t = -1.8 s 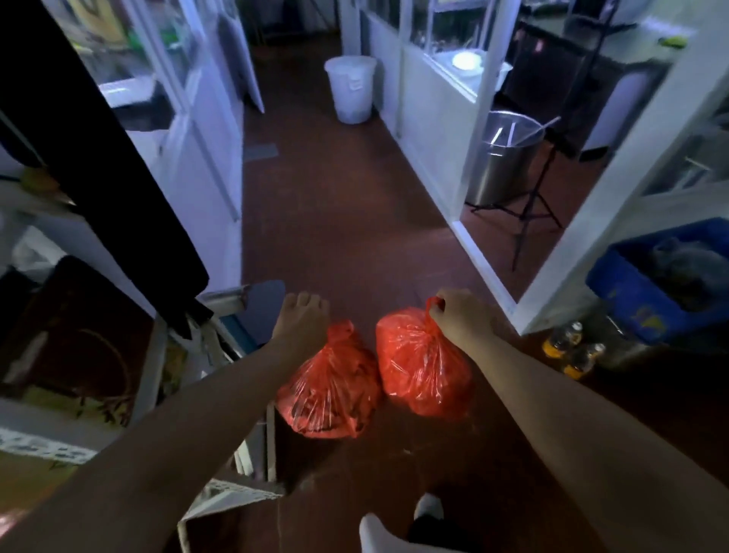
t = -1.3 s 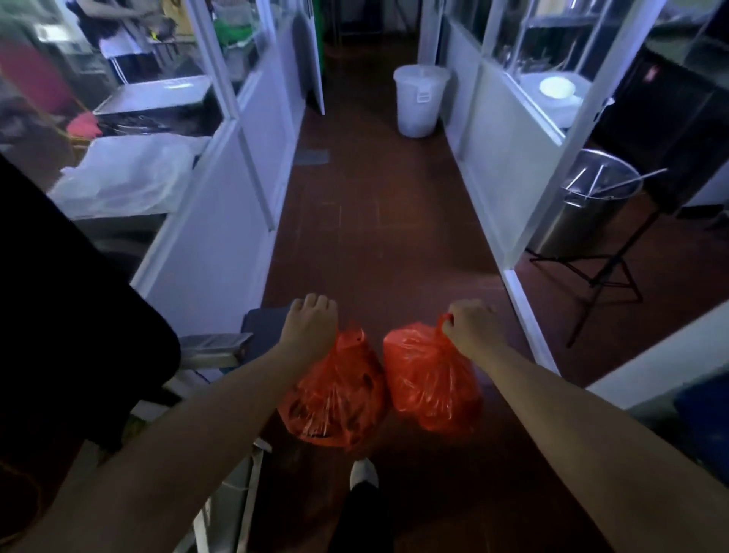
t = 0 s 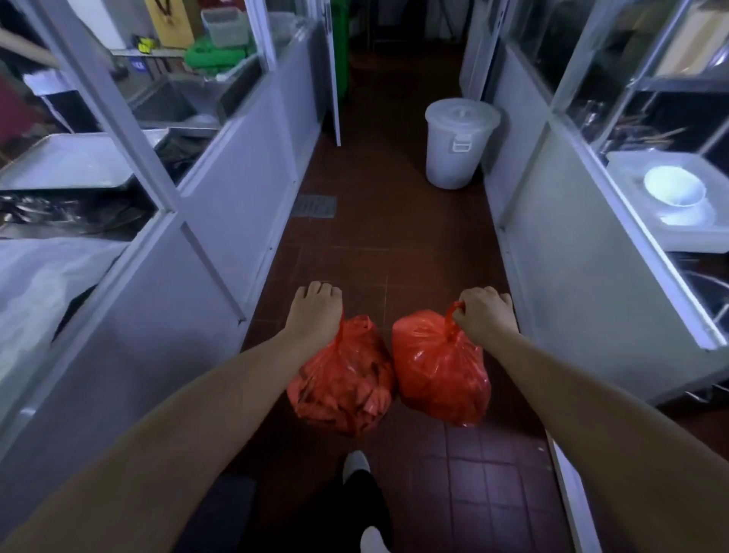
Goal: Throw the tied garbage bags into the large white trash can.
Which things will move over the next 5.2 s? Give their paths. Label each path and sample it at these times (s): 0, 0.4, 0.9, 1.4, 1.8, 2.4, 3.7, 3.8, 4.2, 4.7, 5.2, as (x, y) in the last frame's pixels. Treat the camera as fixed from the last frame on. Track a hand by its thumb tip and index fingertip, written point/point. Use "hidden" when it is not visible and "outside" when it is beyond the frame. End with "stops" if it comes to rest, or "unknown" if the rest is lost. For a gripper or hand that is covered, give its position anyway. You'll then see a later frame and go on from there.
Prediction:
red garbage bag with dark scraps: (342, 382) (350, 294) (354, 219) (344, 172) (347, 149) (367, 123) (406, 118) (406, 121) (399, 142) (406, 174) (406, 179)
plain red garbage bag: (440, 367) (428, 269) (417, 206) (395, 157) (392, 137) (400, 119) (413, 120) (413, 122) (407, 143) (400, 177) (399, 185)
left hand: (327, 311)/(329, 298) (344, 215)/(348, 206) (345, 145)/(347, 142) (339, 97)/(345, 98) (349, 77)/(353, 79) (366, 61)/(370, 63) (407, 73)/(410, 75) (409, 77)/(412, 79) (406, 105)/(408, 107) (402, 140)/(404, 140) (404, 145)/(413, 147)
right hand: (460, 309)/(463, 311) (450, 215)/(455, 219) (425, 150)/(428, 154) (408, 112)/(412, 115) (404, 89)/(407, 94) (408, 79)/(410, 82) (415, 88)/(417, 93) (415, 90)/(416, 95) (406, 116)/(406, 119) (396, 153)/(395, 155) (396, 158)/(398, 164)

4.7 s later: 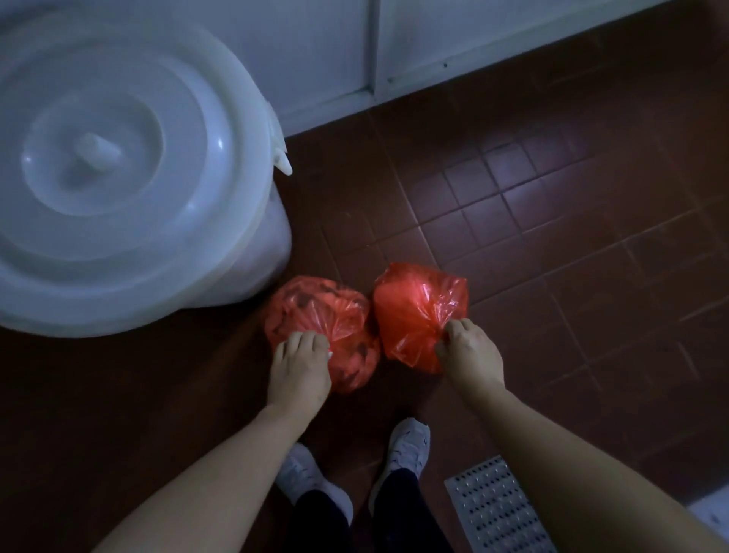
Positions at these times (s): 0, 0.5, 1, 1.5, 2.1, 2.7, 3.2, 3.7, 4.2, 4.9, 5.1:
red garbage bag with dark scraps: (323, 331) (328, 326) (328, 326) (328, 326) (328, 326) (323, 329) (331, 293) (344, 248) (343, 129) (59, 47) (70, 97)
plain red garbage bag: (418, 315) (436, 311) stops
white trash can lid: (98, 165) (98, 165) (98, 165) (98, 165) (98, 165) (90, 169) (1, 197) outside outside outside outside
left hand: (325, 360)/(321, 354) (332, 347)/(323, 311) (299, 313)/(295, 274) (111, 155)/(99, 115) (119, 162)/(110, 141) (117, 158)/(91, 143) (24, 185)/outside outside outside outside outside
right hand: (444, 339)/(448, 339) (444, 335)/(454, 317) (407, 297)/(410, 282) (287, 231)/(295, 224) (289, 283)/(300, 259) (297, 299)/(305, 304) (308, 280)/(309, 289) (340, 131)/(353, 144) outside unknown

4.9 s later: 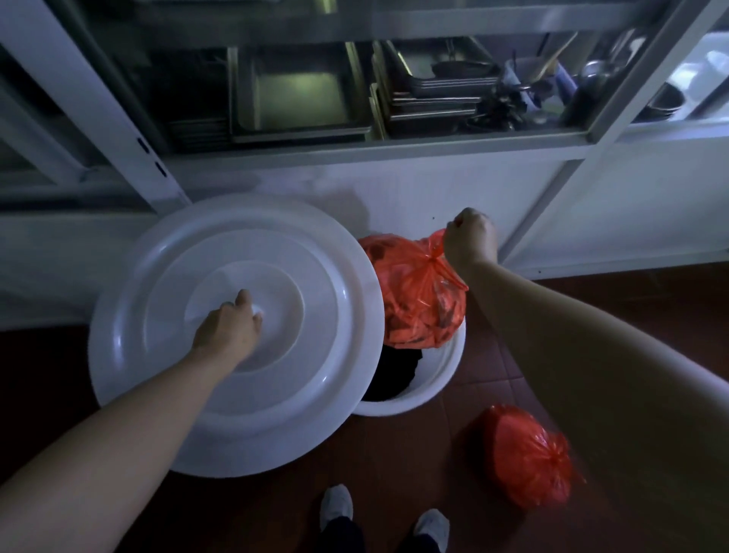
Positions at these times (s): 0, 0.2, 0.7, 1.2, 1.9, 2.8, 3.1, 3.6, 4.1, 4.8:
red garbage bag with dark scraps: (413, 291) (397, 301) (391, 342) (389, 360) (389, 360) (389, 360) (389, 360) (389, 360) (389, 360) hidden
plain red garbage bag: (529, 458) (529, 458) (529, 458) (529, 458) (529, 458) (527, 452) (545, 442) (578, 363) (442, 295) (377, 344)
white trash can lid: (237, 331) (219, 338) (229, 365) (241, 375) (408, 368) (462, 364) (456, 363) (384, 330) (251, 322) (231, 341)
left hand: (257, 313)/(240, 303) (237, 321)/(220, 313) (242, 353)/(228, 346) (257, 365)/(243, 358) (422, 365)/(412, 353) (466, 365)/(463, 355) (460, 368)/(457, 357) (404, 323)/(393, 309) (276, 312)/(262, 300) (251, 329)/(238, 317)
right hand: (458, 223)/(457, 226) (421, 237)/(420, 241) (398, 306)/(391, 306) (408, 347)/(403, 340) (582, 445)/(581, 439) (567, 440)/(563, 439) (596, 442)/(592, 441) (642, 334)/(632, 332) (503, 244)/(499, 243) (399, 293)/(394, 285)

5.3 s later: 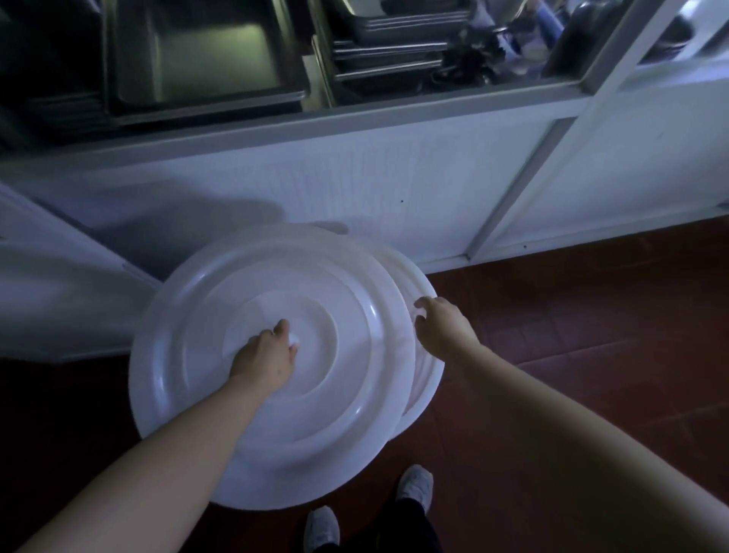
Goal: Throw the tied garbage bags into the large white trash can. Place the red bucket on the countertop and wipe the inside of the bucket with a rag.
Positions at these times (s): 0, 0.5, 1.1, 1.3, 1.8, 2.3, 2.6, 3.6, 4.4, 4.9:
white trash can lid: (273, 360) (329, 339) (338, 331) (338, 331) (338, 331) hidden hidden hidden hidden hidden
left hand: (295, 344)/(280, 331) (342, 333)/(331, 321) (382, 317)/(376, 296) (457, 303)/(447, 282) outside outside outside outside outside outside
right hand: (424, 315)/(417, 302) (429, 326)/(424, 318) (467, 327)/(465, 316) (539, 329)/(538, 311) outside outside outside outside outside outside

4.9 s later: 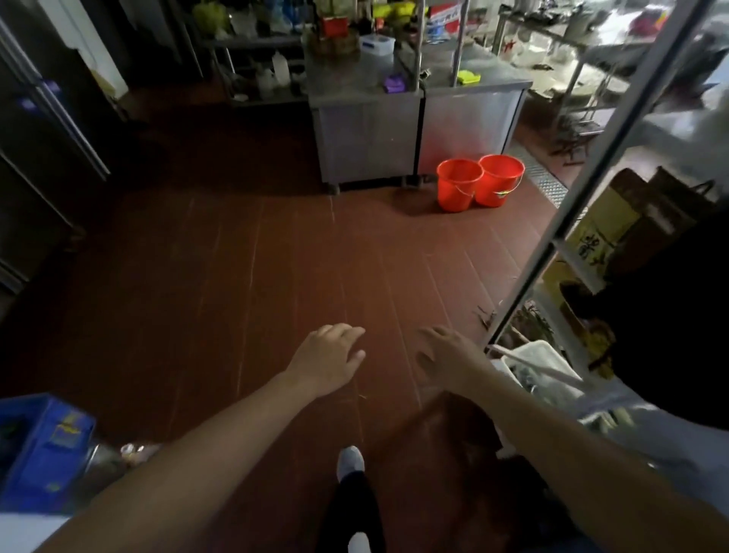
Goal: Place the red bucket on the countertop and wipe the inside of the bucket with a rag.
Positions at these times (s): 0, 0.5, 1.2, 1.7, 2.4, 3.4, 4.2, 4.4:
left hand: (363, 349)/(362, 325) (398, 188)/(400, 180) (437, 102)/(438, 100) (479, 78)/(481, 76) (512, 72)/(513, 71) (520, 95)/(516, 96) (504, 177)/(501, 173) (500, 183)/(501, 180)
right hand: (421, 357)/(421, 339) (426, 194)/(429, 184) (463, 107)/(464, 103) (506, 82)/(508, 79) (537, 72)/(537, 71) (543, 99)/(536, 100) (516, 173)/(511, 174) (518, 179)/(516, 179)

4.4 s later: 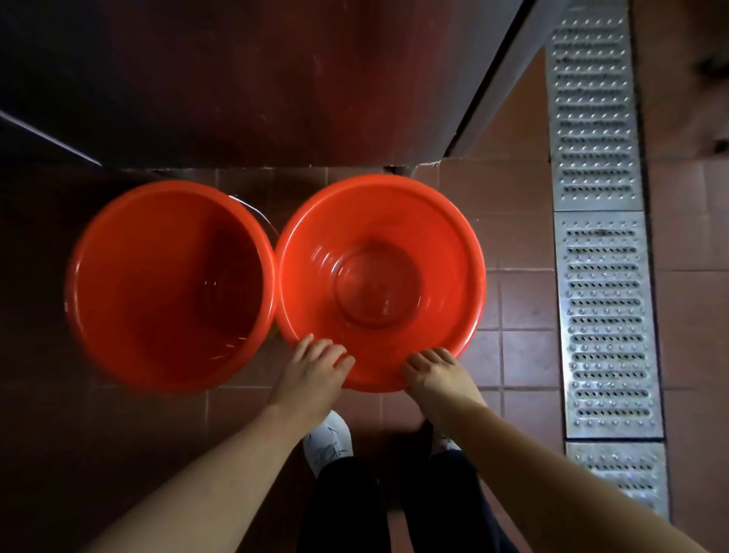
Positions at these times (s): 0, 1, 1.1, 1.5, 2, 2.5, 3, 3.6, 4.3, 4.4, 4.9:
red bucket with green handle grip: (379, 282) (461, 271) (497, 257) hidden hidden hidden hidden hidden hidden hidden hidden
left hand: (327, 398)/(346, 367) (376, 389)/(388, 393) (371, 439)/(396, 443) unknown
right hand: (415, 391)/(411, 384) (574, 421)/(556, 405) (727, 518)/(674, 492) unknown

